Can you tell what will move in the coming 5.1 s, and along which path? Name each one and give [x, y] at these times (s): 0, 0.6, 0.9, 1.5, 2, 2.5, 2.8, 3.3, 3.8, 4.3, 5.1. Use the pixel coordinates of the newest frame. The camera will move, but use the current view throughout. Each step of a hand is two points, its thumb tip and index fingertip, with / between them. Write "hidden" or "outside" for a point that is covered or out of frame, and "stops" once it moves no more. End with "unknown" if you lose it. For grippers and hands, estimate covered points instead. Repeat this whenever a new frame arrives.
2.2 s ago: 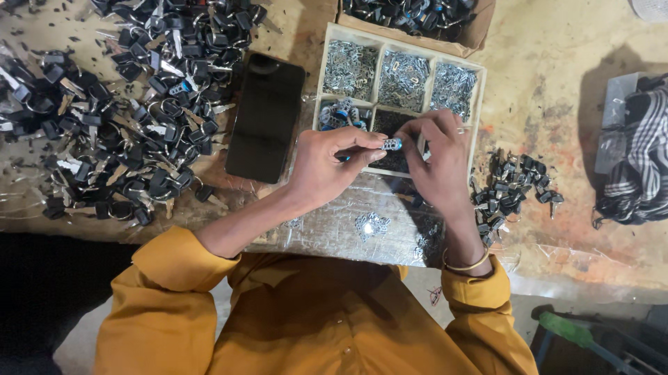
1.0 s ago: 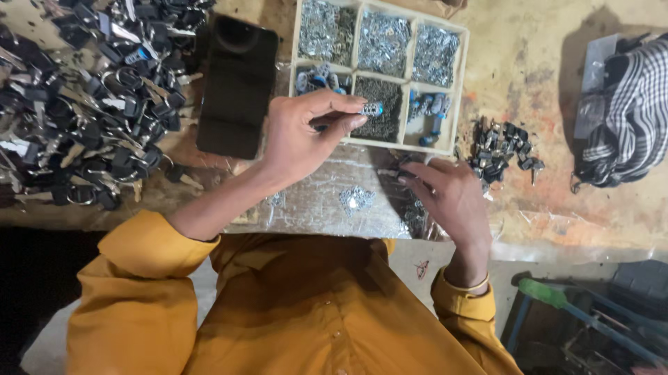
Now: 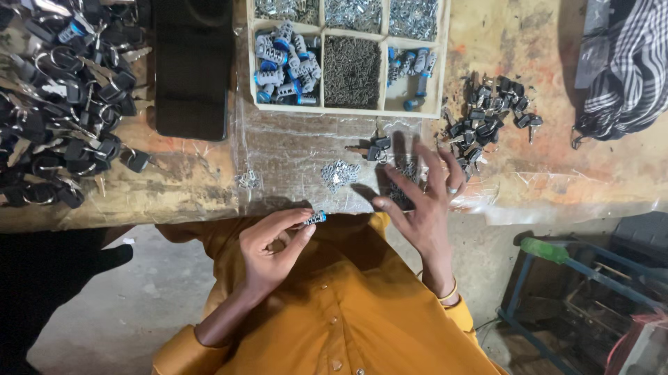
lock cylinder with blue cap: [314, 218] [309, 210] [309, 207] [287, 212] [226, 216] [260, 215] [275, 216] [270, 219] [283, 215] [283, 214] [293, 214]
left hand: [309, 227]/[307, 213] [304, 220]/[300, 208] [305, 218]/[299, 205] [284, 226]/[282, 212] [227, 232]/[214, 220] [259, 228]/[249, 215] [273, 228]/[264, 214] [268, 231]/[262, 221] [278, 228]/[272, 215] [276, 227]/[275, 217] [288, 227]/[282, 213]
right hand: [371, 201]/[389, 169] [354, 228]/[355, 222] [332, 214]/[326, 202] [301, 216]/[292, 205] [262, 224]/[257, 199] [297, 226]/[288, 216] [299, 219]/[294, 212] [278, 223]/[284, 207] [306, 221]/[306, 216] [294, 222]/[303, 201] [329, 209]/[323, 200]

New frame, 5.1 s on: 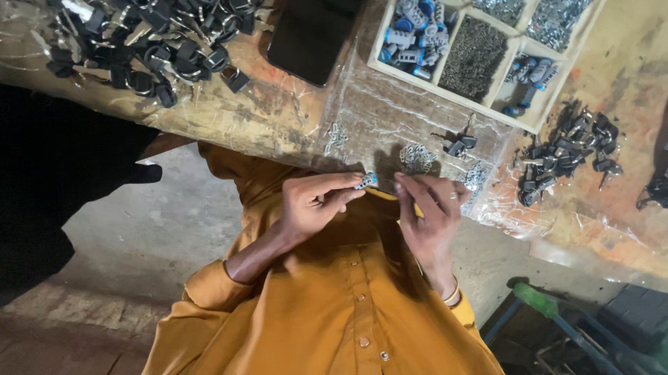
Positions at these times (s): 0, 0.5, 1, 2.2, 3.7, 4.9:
lock cylinder with blue cap: [366, 181] [371, 180] [384, 187] [384, 180] [380, 182] [386, 201]
small bunch of black-headed keys: [458, 143] [458, 143] [458, 143] [458, 143] [458, 143] [491, 212]
left hand: [355, 193]/[357, 177] [362, 192]/[363, 176] [370, 200]/[373, 186] [374, 192]/[375, 177] [371, 194]/[370, 178] [381, 200]/[392, 191]
right hand: [399, 188]/[401, 177] [387, 189]/[388, 181] [392, 200]/[412, 192] [400, 202]/[404, 194] [385, 199]/[390, 192] [485, 209]/[502, 201]

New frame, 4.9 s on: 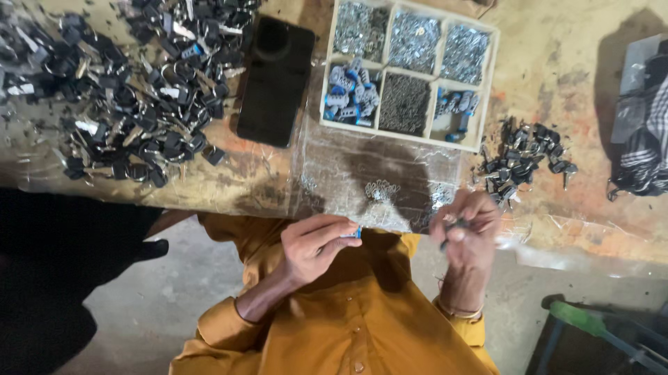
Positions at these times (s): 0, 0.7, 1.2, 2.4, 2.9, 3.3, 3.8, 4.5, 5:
lock cylinder with blue cap: [353, 233] [371, 242] hidden hidden hidden hidden hidden hidden hidden
lock cylinder with blue cap: hidden hidden hidden hidden [462, 96] [397, 102] [397, 103] [397, 106] [391, 108]
small bunch of black-headed keys: hidden hidden hidden [559, 185] [433, 163] stops
small whitish tool: hidden hidden hidden hidden hidden [451, 117] [438, 113] [431, 101] [431, 109]
left hand: [350, 233]/[354, 223] [359, 257]/[348, 240] [348, 246]/[343, 231] [430, 112]/[442, 103] [448, 100]/[466, 91] [392, 107]/[402, 93] [390, 114]/[393, 95] [391, 115]/[391, 97] [390, 118]/[389, 100]
right hand: [440, 224]/[452, 215] [404, 232]/[386, 226] [507, 56]/[507, 51] [543, 165]/[550, 170] [440, 171]/[449, 159] [435, 140]/[441, 127] [417, 108]/[415, 94] [412, 100]/[408, 96] [401, 106]/[398, 97]

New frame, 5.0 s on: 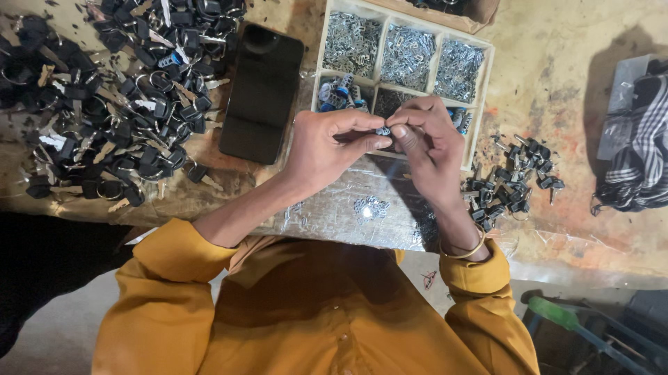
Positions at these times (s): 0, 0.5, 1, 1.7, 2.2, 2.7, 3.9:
small whitish tool: [424, 132] [423, 138] [437, 131] [424, 147] hidden hidden hidden
right hand: [394, 129]/[391, 120] [399, 130]/[403, 118] [408, 118]/[412, 111] [392, 134]/[392, 126] [405, 126]/[403, 118] [393, 129]/[392, 120] [402, 127]/[404, 121]

